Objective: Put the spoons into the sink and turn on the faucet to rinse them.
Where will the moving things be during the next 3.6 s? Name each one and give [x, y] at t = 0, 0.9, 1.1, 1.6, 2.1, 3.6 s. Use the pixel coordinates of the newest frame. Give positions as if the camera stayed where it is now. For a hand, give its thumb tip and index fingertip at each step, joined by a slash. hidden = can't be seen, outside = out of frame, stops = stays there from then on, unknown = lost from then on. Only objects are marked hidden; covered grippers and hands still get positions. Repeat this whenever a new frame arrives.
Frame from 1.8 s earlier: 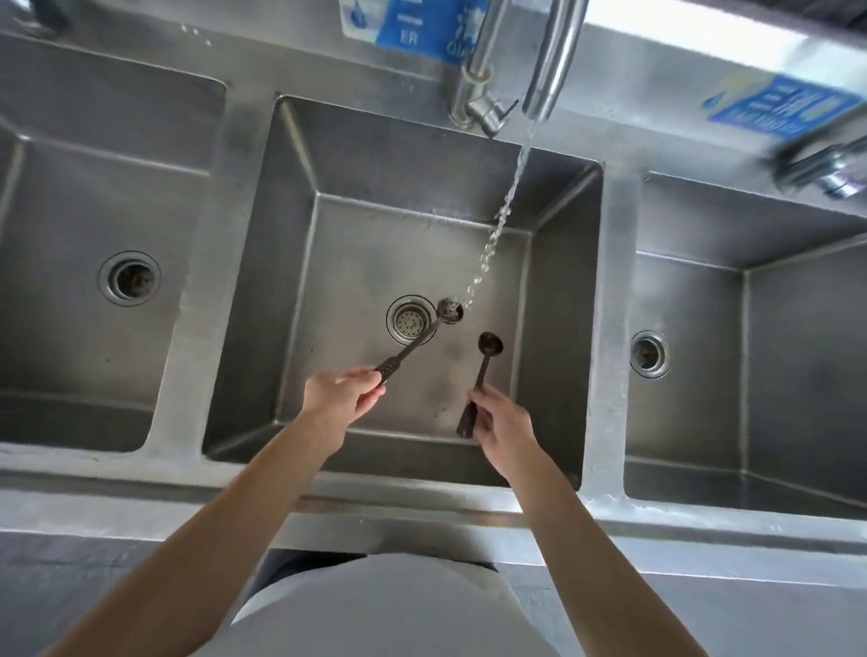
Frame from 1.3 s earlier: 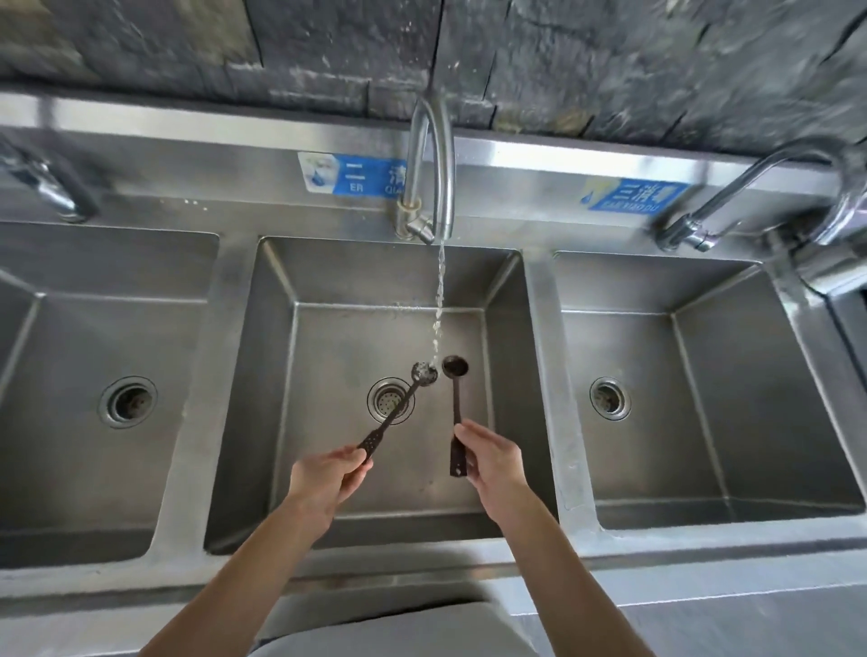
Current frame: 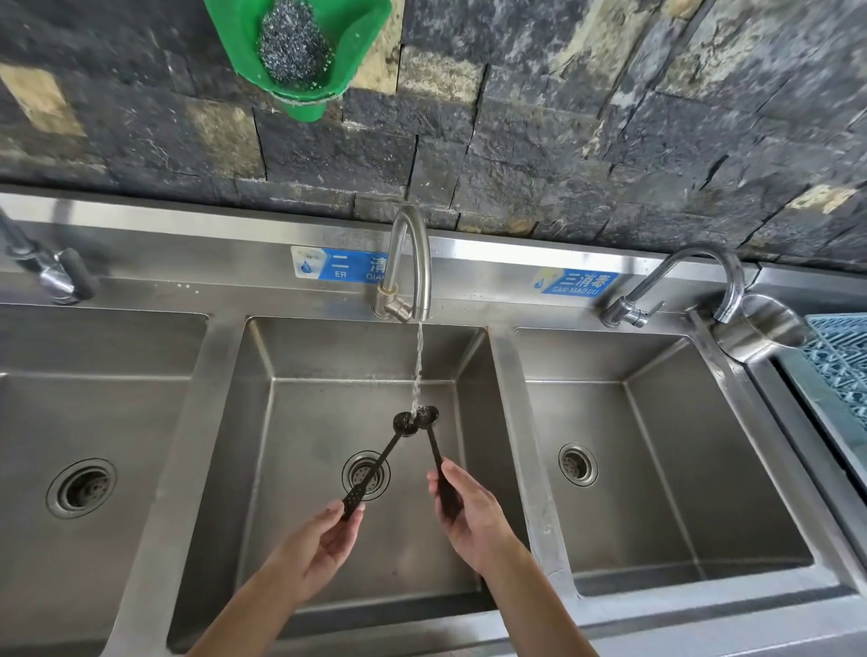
dark long-handled measuring spoon: [379, 462] [378, 443] [379, 447] [374, 452] [383, 458] [526, 449]
dark long-handled measuring spoon: [438, 459] [434, 460] [431, 461] [431, 464] [441, 479] [574, 477]
left hand: [347, 511]/[356, 507] [365, 512]/[362, 496] [360, 515]/[350, 485] [355, 522]/[347, 498] [360, 524]/[359, 503] [526, 512]/[515, 491]
right hand: [438, 471]/[430, 474] [431, 483]/[432, 483] [423, 490]/[425, 483] [422, 495]/[424, 486] [426, 508]/[425, 498] [576, 502]/[562, 498]

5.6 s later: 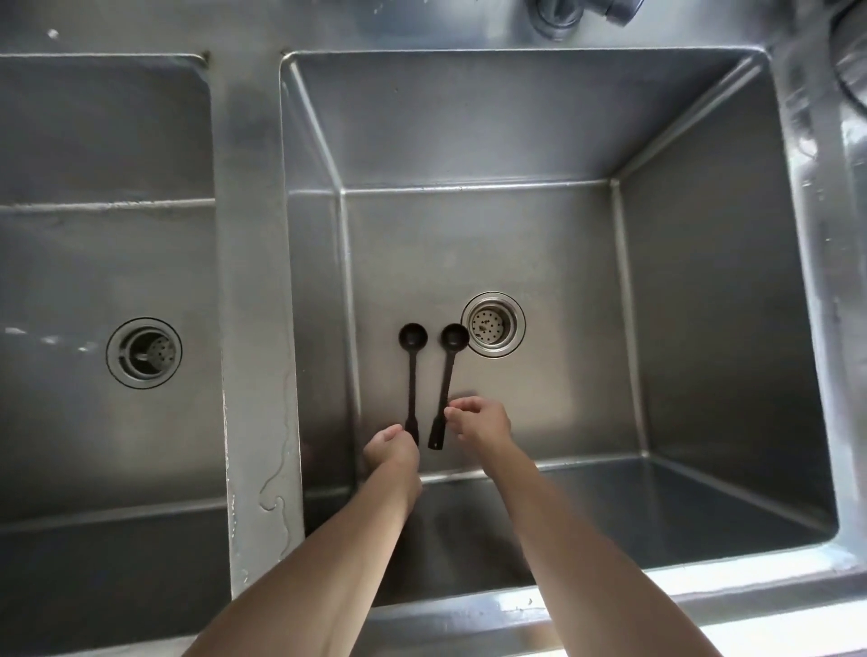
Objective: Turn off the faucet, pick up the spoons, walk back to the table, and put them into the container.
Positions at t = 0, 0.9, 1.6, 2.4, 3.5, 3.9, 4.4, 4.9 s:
left hand: [405, 439]/[405, 430] outside/[38, 120] outside outside [218, 186]/[179, 82] [450, 345]/[436, 304] [411, 371]/[404, 356] [426, 386]/[421, 381]
right hand: [446, 414]/[447, 412] [60, 182]/[214, 78] outside outside [234, 211]/[271, 97] [493, 381]/[472, 389] [454, 385]/[452, 377] [453, 380]/[450, 377]

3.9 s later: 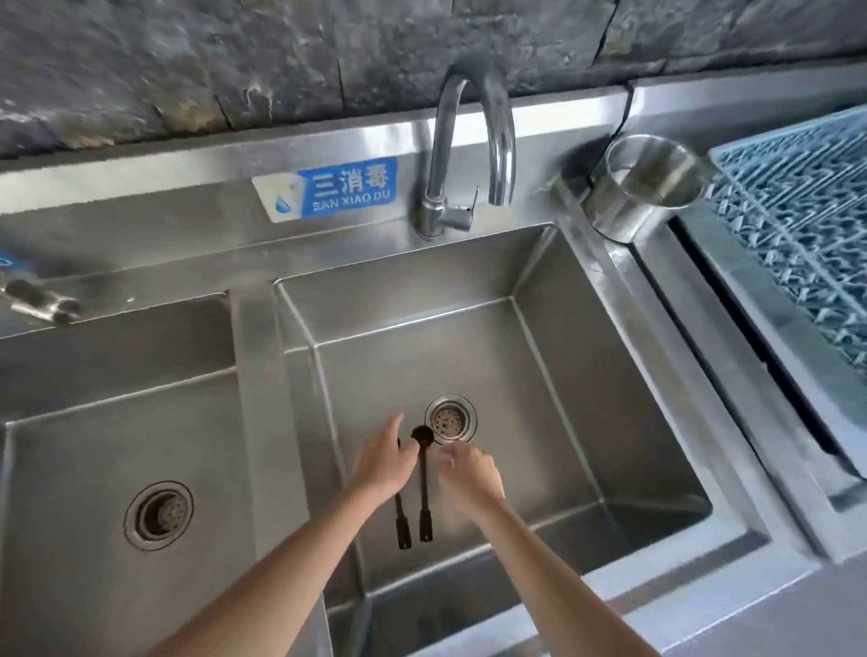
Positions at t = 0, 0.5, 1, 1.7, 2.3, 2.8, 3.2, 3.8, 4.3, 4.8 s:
dark long-handled measuring spoon: [398, 501] [400, 485] [406, 482] [440, 442] [422, 465] [429, 525] outside hidden hidden hidden
dark long-handled measuring spoon: [424, 484] [423, 481] [425, 480] [513, 420] [523, 474] [526, 533] outside hidden hidden hidden
left hand: [412, 439]/[398, 413] [392, 474]/[384, 463] [407, 485]/[402, 482] [443, 435]/[444, 425] [421, 451]/[429, 442] [434, 502]/[432, 474] outside unknown
right hand: [448, 459]/[436, 469] [430, 478]/[428, 473] [428, 475]/[426, 473] [521, 405]/[511, 402] [526, 458]/[519, 472] [535, 519]/[522, 517] outside unknown

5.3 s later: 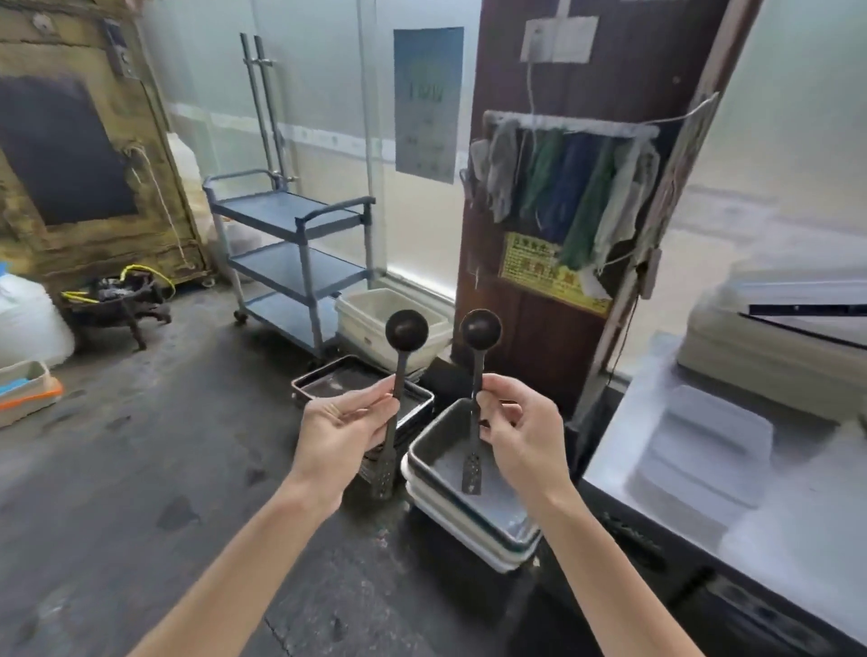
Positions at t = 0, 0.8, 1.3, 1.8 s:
dark long-handled measuring spoon: [394, 402] [653, 378] [697, 424] [689, 454]
dark long-handled measuring spoon: [475, 400] [706, 412] [727, 449] [709, 473]
left hand: [398, 409]/[396, 378] [653, 376]/[660, 362] [693, 424]/[702, 416] [683, 453]/[690, 450]
right hand: [482, 397]/[476, 379] [714, 405]/[711, 398] [736, 448]/[721, 439] [726, 473]/[713, 471]

